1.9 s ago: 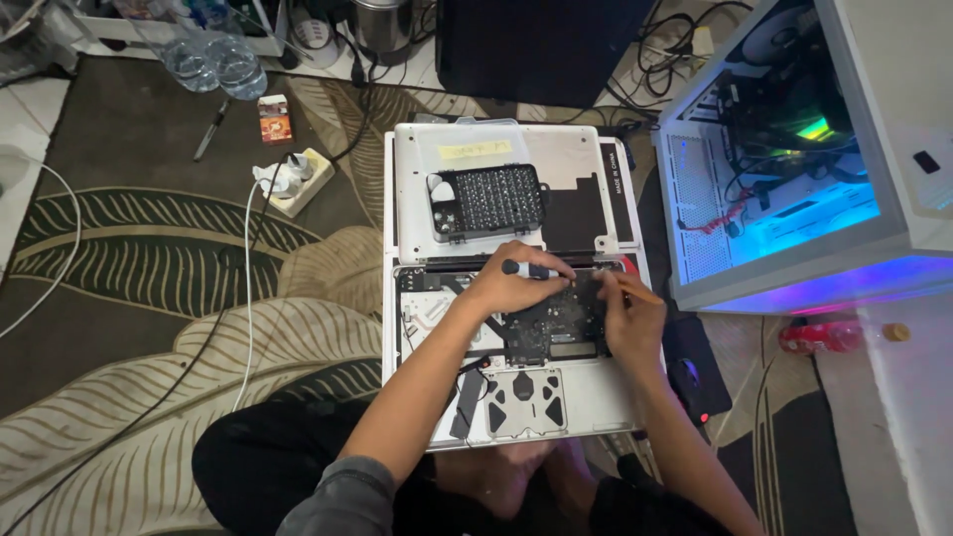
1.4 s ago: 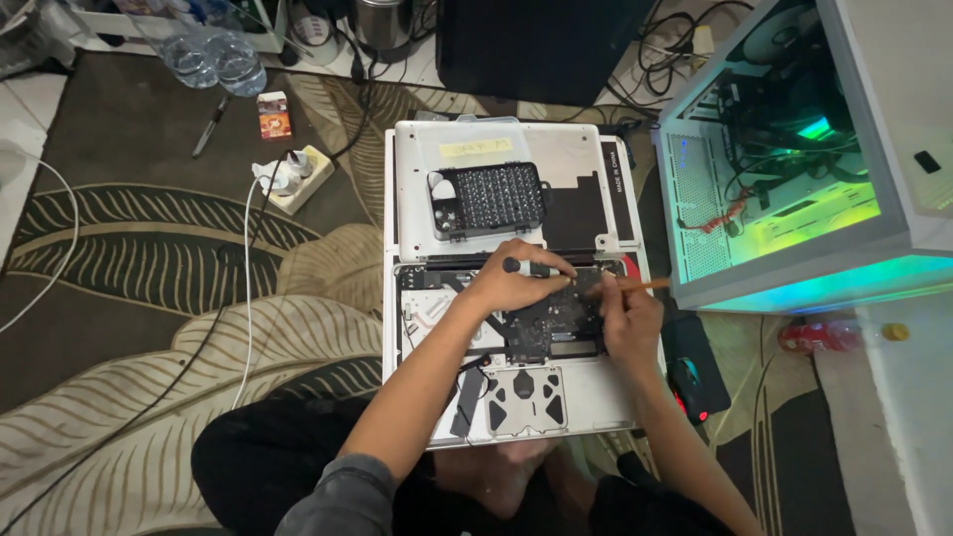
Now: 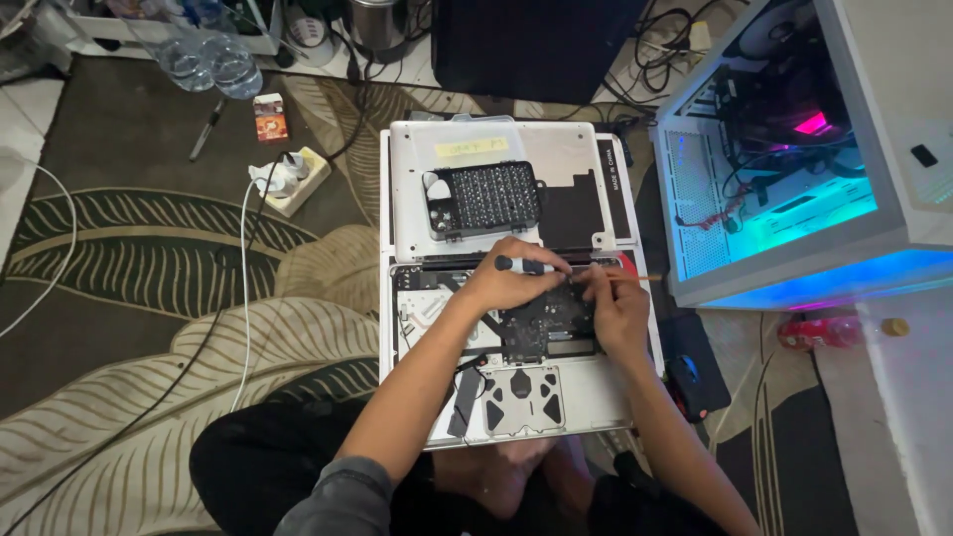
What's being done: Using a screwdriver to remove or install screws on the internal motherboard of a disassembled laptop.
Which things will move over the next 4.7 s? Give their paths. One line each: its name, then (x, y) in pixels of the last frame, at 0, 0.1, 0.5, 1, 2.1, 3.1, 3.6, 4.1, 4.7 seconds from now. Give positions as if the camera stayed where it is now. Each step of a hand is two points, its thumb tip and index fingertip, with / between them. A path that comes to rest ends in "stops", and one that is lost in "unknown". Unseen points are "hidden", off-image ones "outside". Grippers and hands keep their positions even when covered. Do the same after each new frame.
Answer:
orange-handled brush: (616, 277) (616, 277) (605, 285) (605, 286) (597, 294) (595, 297) (606, 286) (607, 288) (615, 289)
right hand: (599, 268)/(582, 284) (594, 270)/(580, 292) (581, 272)/(571, 283) (585, 279)/(575, 305) (574, 294)/(573, 322) (576, 301)/(579, 329) (583, 284)/(577, 315) (585, 283)/(572, 294) (589, 281)/(579, 301)

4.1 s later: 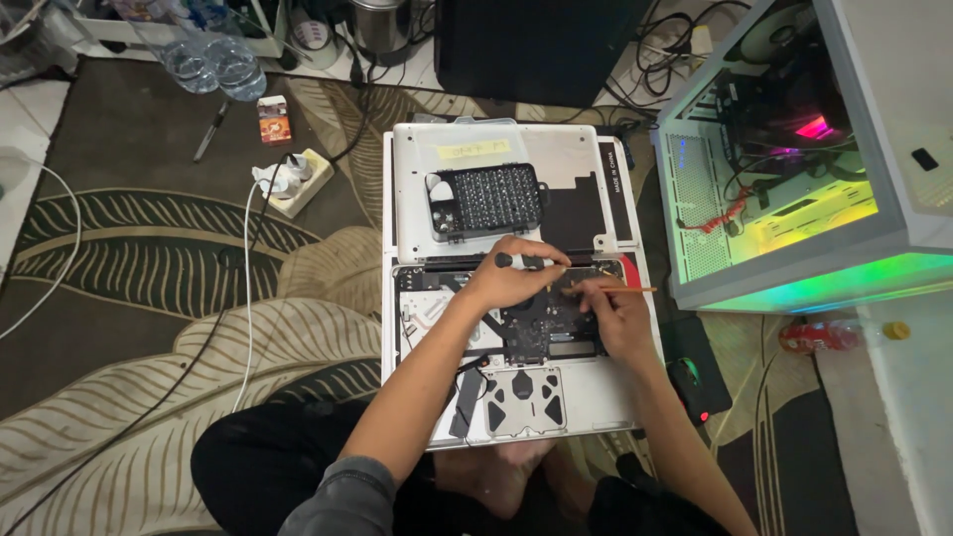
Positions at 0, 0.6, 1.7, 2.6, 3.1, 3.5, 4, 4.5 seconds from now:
right hand: (587, 284)/(574, 295) (592, 282)/(581, 303) (594, 277)/(585, 295) (593, 281)/(584, 301) (599, 262)/(585, 274) (596, 271)/(580, 286) (593, 275)/(578, 291) (577, 283)/(570, 291)

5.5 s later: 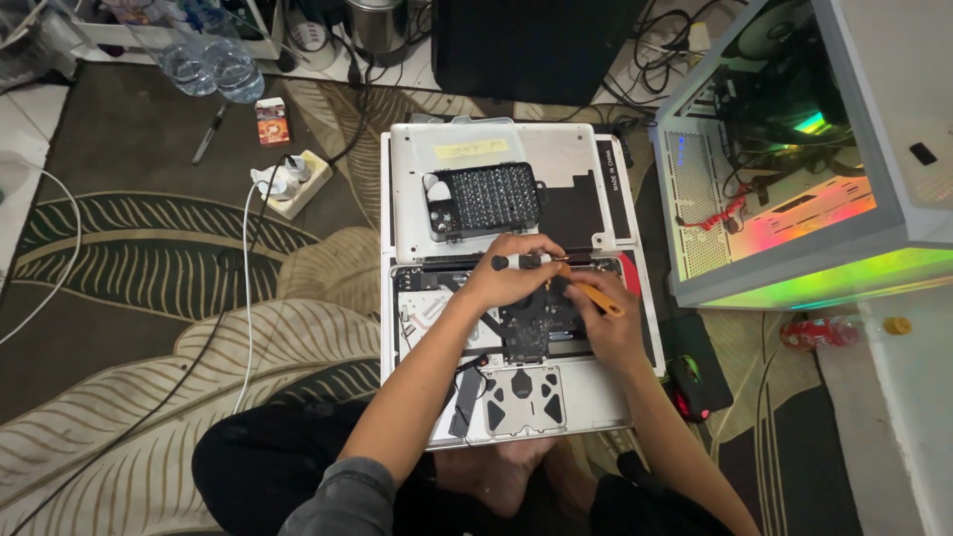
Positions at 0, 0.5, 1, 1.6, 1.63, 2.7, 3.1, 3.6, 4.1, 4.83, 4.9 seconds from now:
orange-handled brush: (593, 293) (600, 291) (587, 313) (592, 315) (593, 314) (594, 308) (594, 305) (592, 305) (590, 307) (588, 309) (585, 314)
right hand: (568, 290)/(569, 279) (594, 280)/(578, 297) (570, 305)/(564, 315) (586, 302)/(573, 326) (587, 302)/(574, 327) (582, 303)/(575, 327) (584, 297)/(571, 309) (579, 302)/(567, 313) (574, 306)/(565, 316) (572, 306)/(568, 330) (573, 307)/(571, 337)

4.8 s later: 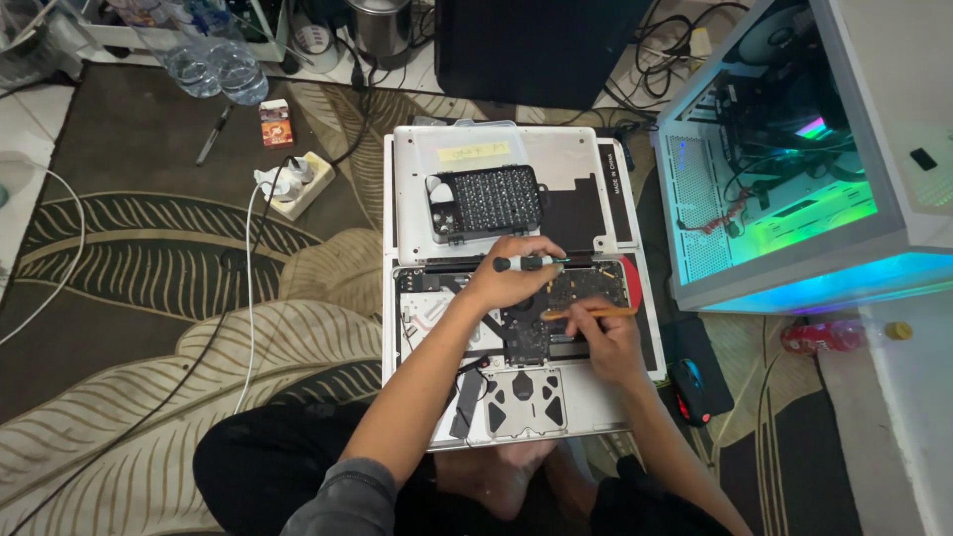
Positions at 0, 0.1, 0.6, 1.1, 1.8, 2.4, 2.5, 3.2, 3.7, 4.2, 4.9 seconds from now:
orange-handled brush: (590, 313) (586, 318) (587, 315) (593, 309) (586, 313) (576, 322) (572, 322) (556, 336) (549, 340) (554, 337) (558, 332)
right hand: (573, 310)/(570, 334) (574, 311)/(572, 341) (576, 308)/(567, 325) (578, 307)/(568, 321) (573, 310)/(563, 322) (561, 320)/(552, 335) (554, 321)/(547, 327) (539, 335)/(531, 346) (528, 340)/(518, 342) (535, 336)/(525, 346) (540, 334)/(531, 342)

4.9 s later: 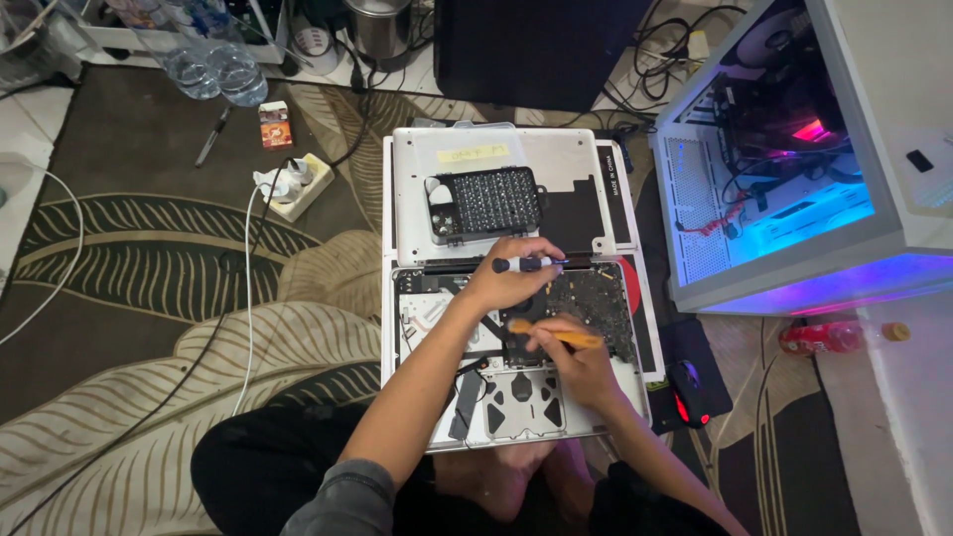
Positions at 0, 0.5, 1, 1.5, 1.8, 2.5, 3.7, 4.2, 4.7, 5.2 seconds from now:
orange-handled brush: (557, 333) (564, 330) (569, 324) (575, 323) (575, 325) (586, 323) (598, 317) (603, 315) (600, 317) (594, 320)
right hand: (539, 335)/(529, 344) (547, 329)/(536, 342) (552, 327)/(543, 338) (559, 322)/(548, 333) (555, 325)/(550, 345) (569, 316)/(567, 346) (582, 310)/(575, 332) (587, 308)/(579, 333) (588, 307)/(582, 335) (587, 310)/(584, 343)

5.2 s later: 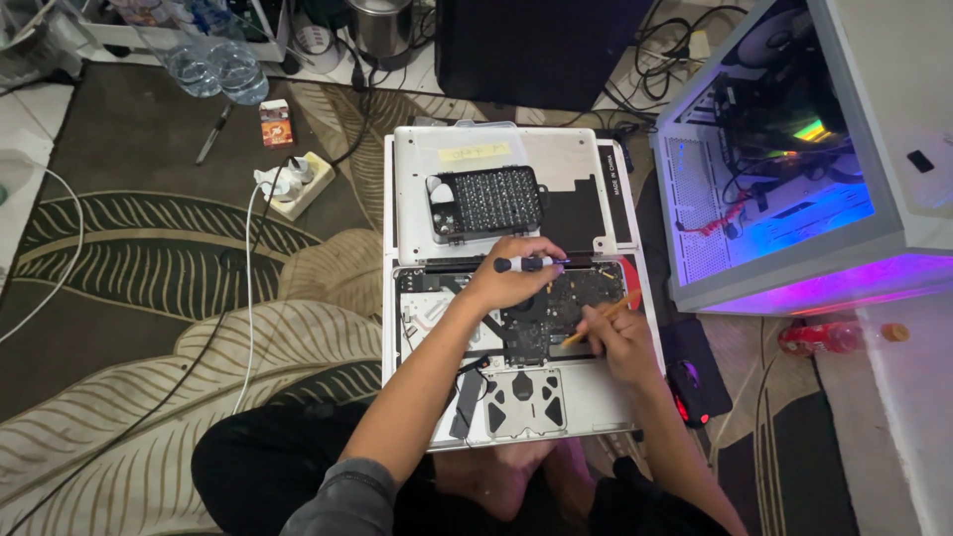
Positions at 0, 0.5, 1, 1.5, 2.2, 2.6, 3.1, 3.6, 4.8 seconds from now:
right hand: (589, 310)/(586, 343) (592, 310)/(580, 333) (587, 310)/(578, 336) (589, 309)/(584, 344) (590, 308)/(580, 335) (579, 313)/(573, 343) (582, 310)/(570, 323) stops

